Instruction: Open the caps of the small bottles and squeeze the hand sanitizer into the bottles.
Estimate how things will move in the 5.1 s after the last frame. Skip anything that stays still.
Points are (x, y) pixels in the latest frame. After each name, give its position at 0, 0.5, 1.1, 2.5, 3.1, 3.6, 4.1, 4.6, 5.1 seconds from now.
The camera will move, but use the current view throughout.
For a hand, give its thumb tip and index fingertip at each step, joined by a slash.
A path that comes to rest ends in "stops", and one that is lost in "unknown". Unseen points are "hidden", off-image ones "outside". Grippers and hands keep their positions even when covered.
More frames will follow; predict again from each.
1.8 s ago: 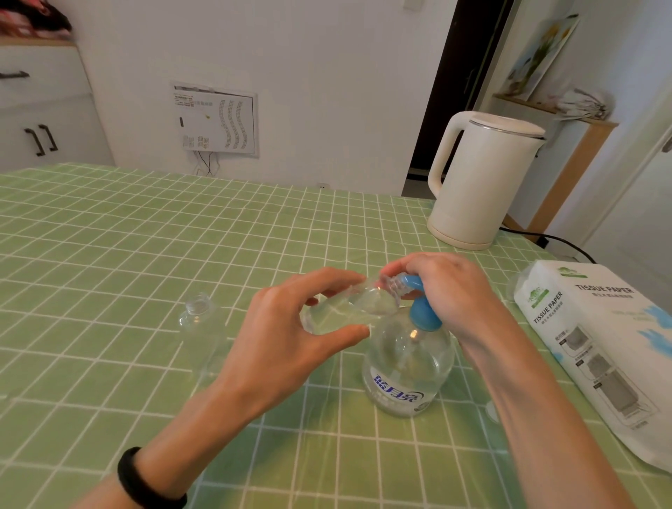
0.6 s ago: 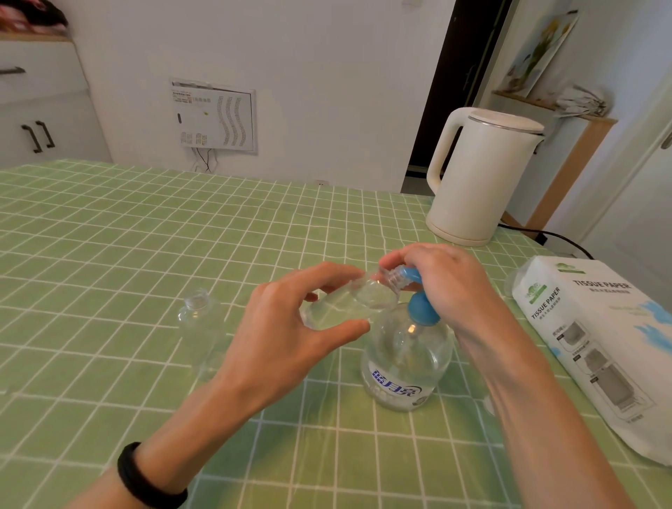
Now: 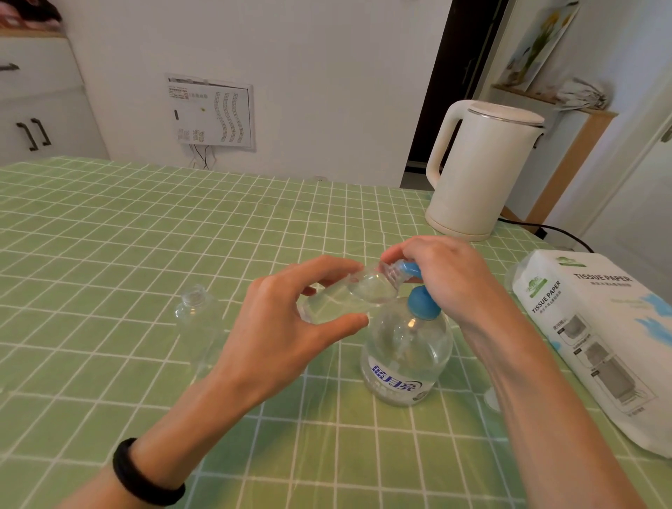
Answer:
right hand: (406, 250)/(376, 261) (409, 252)/(380, 257) (425, 248)/(402, 299) (445, 249)/(407, 315) (444, 249)/(406, 318) (440, 252)/(409, 320) (436, 257)/(408, 323) (430, 266)/(411, 321) (426, 268)/(430, 323)

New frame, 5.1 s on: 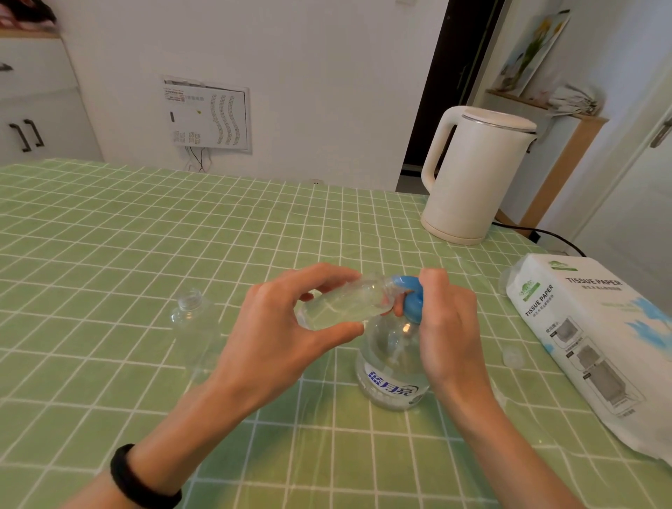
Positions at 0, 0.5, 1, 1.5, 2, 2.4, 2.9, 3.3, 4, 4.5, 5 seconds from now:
right hand: (422, 272)/(425, 327) (424, 268)/(411, 328) (431, 259)/(403, 323) (434, 257)/(398, 321) (439, 253)/(393, 318) (426, 264)/(406, 327) (426, 271)/(397, 322) (431, 258)/(402, 325) (430, 266)/(403, 329) (437, 252)/(401, 324) (436, 252)/(395, 324)

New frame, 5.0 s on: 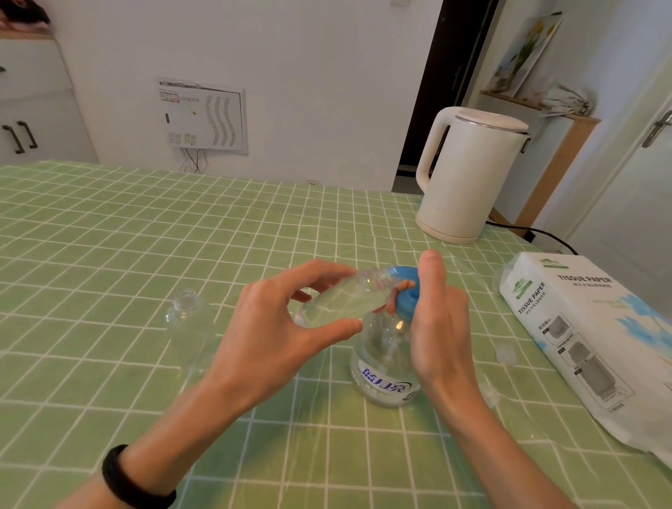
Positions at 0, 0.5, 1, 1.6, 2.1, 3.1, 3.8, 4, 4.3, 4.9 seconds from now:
small clear plastic bottle: (342, 297) (344, 298) (343, 299) (339, 299) (334, 297) (336, 298) (337, 297) (341, 299) (321, 295) (285, 293)
left hand: (360, 324)/(358, 273) (360, 327)/(357, 275) (359, 328)/(356, 275) (353, 328)/(351, 276) (350, 324)/(349, 273) (352, 326)/(349, 274) (351, 326)/(348, 272) (351, 327)/(347, 279) (331, 313)/(320, 276) (294, 307)/(284, 274)
right hand: (427, 250)/(388, 321) (426, 253)/(390, 325) (422, 257)/(395, 328) (430, 254)/(385, 318) (422, 264)/(382, 313) (420, 267)/(384, 315) (432, 255)/(382, 311) (430, 254)/(385, 313) (430, 255)/(386, 313) (424, 260)/(389, 313)

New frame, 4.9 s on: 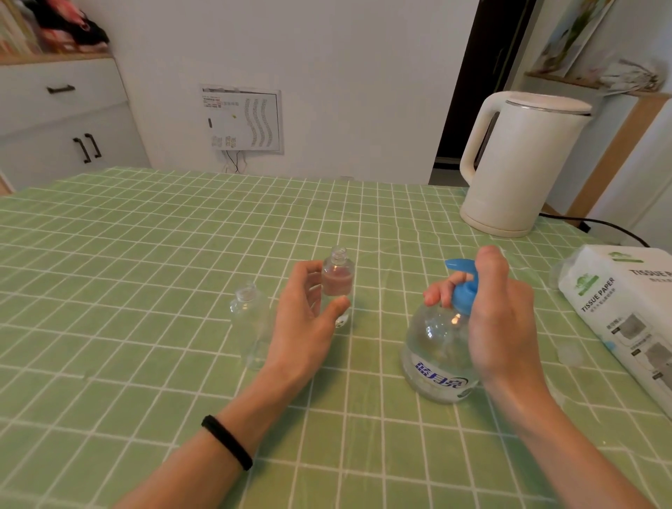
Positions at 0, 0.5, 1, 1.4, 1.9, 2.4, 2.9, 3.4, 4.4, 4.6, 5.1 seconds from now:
small clear plastic bottle: (337, 287) (338, 261) stops
small clear plastic bottle: (252, 325) (252, 325) (252, 325) (264, 313) (402, 265) (393, 281) (400, 284) (400, 296) (404, 298) stops
left hand: (344, 301)/(334, 268) (392, 319)/(326, 227) (279, 342)/(222, 271) (294, 333)/(266, 293) (419, 297)/(417, 240) (401, 314)/(408, 259) (408, 315)/(415, 257) (416, 324)/(420, 267) (416, 323)/(421, 266) (419, 325)/(421, 268) (416, 329)/(419, 271)
right hand: (484, 253)/(446, 307) (487, 250)/(439, 305) (485, 251)/(435, 299) (485, 252)/(440, 310) (492, 206)/(443, 272) (479, 200)/(438, 247) (461, 219)/(434, 251) (446, 239)/(420, 277) (450, 246)/(424, 281) (449, 248)/(428, 285) (447, 250)/(428, 288)

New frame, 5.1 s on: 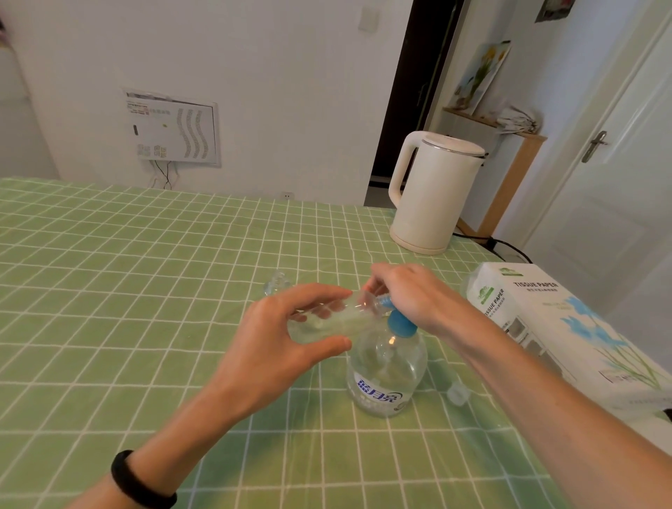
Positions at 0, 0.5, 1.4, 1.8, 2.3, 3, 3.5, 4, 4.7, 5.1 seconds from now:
right hand: (375, 271)/(360, 305) (373, 269)/(356, 302) (374, 268)/(356, 300) (379, 259)/(359, 296) (378, 264)/(362, 296) (379, 269)/(362, 300) (377, 264)/(361, 295) (377, 264)/(363, 295) (377, 274)/(360, 299) (384, 253)/(360, 286)

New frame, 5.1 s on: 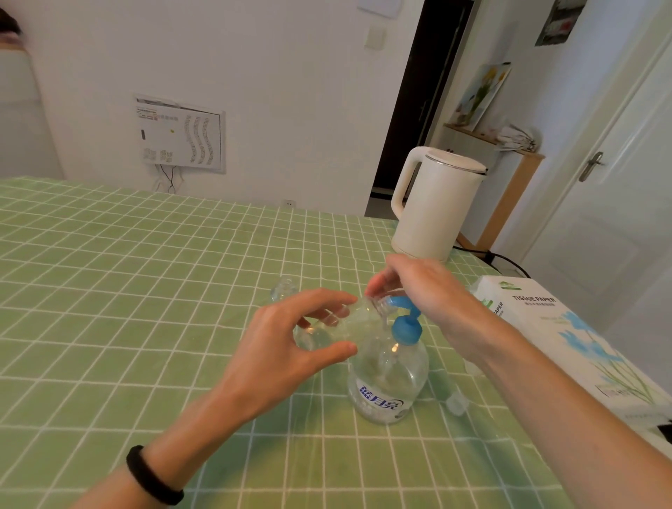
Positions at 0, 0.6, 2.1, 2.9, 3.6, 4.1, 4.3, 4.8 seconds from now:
right hand: (389, 263)/(365, 294) (389, 277)/(372, 297) (382, 290)/(361, 313) (383, 276)/(370, 297) (386, 278)/(366, 297) (386, 279)/(369, 301) (385, 291)/(363, 311) (385, 286)/(371, 306)

